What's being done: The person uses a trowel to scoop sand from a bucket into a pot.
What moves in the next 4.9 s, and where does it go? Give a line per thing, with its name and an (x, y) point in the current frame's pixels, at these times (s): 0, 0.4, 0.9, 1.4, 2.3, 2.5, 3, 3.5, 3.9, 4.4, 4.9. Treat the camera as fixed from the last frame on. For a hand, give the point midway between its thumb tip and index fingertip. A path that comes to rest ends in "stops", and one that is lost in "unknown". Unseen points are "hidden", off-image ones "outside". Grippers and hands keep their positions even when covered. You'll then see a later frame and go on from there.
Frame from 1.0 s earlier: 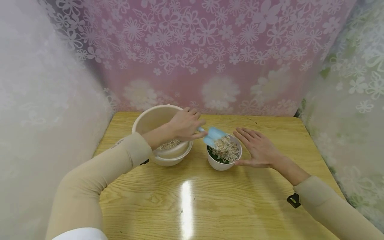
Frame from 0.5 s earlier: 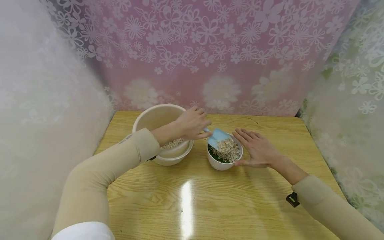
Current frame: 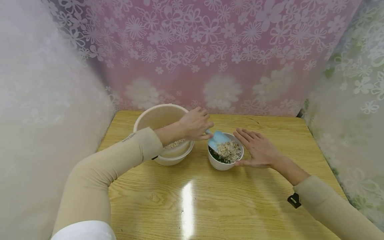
light blue plastic trowel: (215, 138) (214, 140) (212, 140) (208, 138) (202, 136) (203, 136) (199, 132) (178, 124) (167, 118) (161, 119) (162, 121)
left hand: (215, 131) (214, 132) (209, 133) (204, 130) (197, 127) (197, 127) (193, 123) (173, 115) (162, 110) (156, 113) (157, 117)

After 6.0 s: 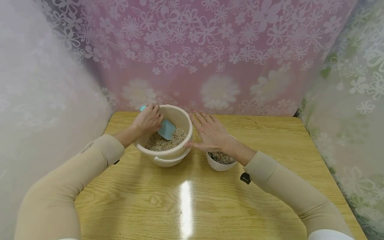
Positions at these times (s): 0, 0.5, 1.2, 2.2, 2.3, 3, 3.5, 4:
light blue plastic trowel: (165, 127) (166, 129) (170, 132) (168, 129) (167, 129) (166, 128) (169, 126) (183, 127)
left hand: (163, 122) (163, 125) (166, 128) (165, 124) (165, 123) (160, 125) (163, 125) (177, 125)
right hand: (191, 128) (191, 128) (191, 128) (192, 128) (192, 128) (200, 132) (214, 137) (228, 144)

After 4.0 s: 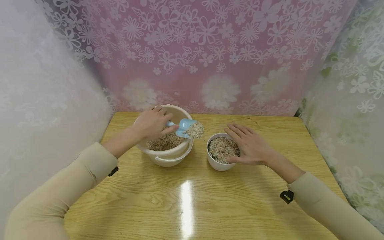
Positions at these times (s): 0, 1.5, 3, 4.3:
light blue plastic trowel: (184, 127) (216, 135) (211, 138) (200, 137)
left hand: (178, 125) (213, 129) (207, 132) (194, 130)
right hand: (229, 144) (238, 148) stops

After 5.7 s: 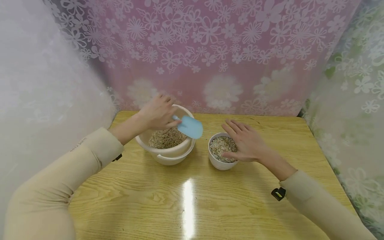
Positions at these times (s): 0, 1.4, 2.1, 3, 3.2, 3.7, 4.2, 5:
light blue plastic trowel: (187, 125) (161, 125) (159, 127) (164, 133) (168, 135) (171, 133) (172, 130) (169, 125)
left hand: (182, 115) (159, 118) (159, 120) (164, 128) (167, 130) (171, 128) (170, 125) (164, 122)
right hand: (225, 139) (194, 128) (194, 128) (194, 128) (193, 128) (194, 128) (194, 128) (205, 130)

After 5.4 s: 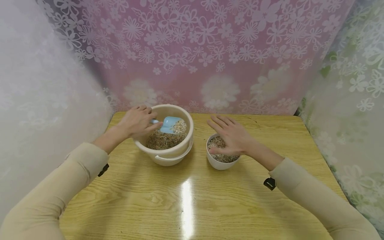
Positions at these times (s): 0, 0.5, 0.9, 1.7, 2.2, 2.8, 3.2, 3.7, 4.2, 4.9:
light blue plastic trowel: (167, 125) (177, 124) (188, 123) (203, 124) (207, 126) (205, 127) (204, 127) (204, 127) (204, 129) (208, 138)
left hand: (163, 121) (173, 120) (185, 117) (203, 116) (208, 118) (206, 119) (205, 118) (203, 118) (201, 120) (208, 128)
right hand: (212, 135) (225, 142) (230, 145) (235, 148) unknown

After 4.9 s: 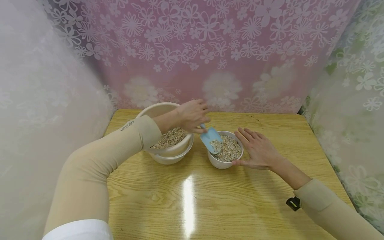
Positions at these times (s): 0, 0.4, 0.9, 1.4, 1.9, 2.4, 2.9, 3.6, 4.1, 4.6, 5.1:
light blue plastic trowel: (209, 137) (209, 137) (210, 133) (202, 129) (183, 121) (167, 118) (162, 121) (160, 122) (158, 124) (163, 127) (168, 131)
left hand: (209, 127) (210, 126) (211, 122) (201, 116) (180, 110) (163, 109) (158, 114) (155, 116) (155, 119) (161, 122) (166, 126)

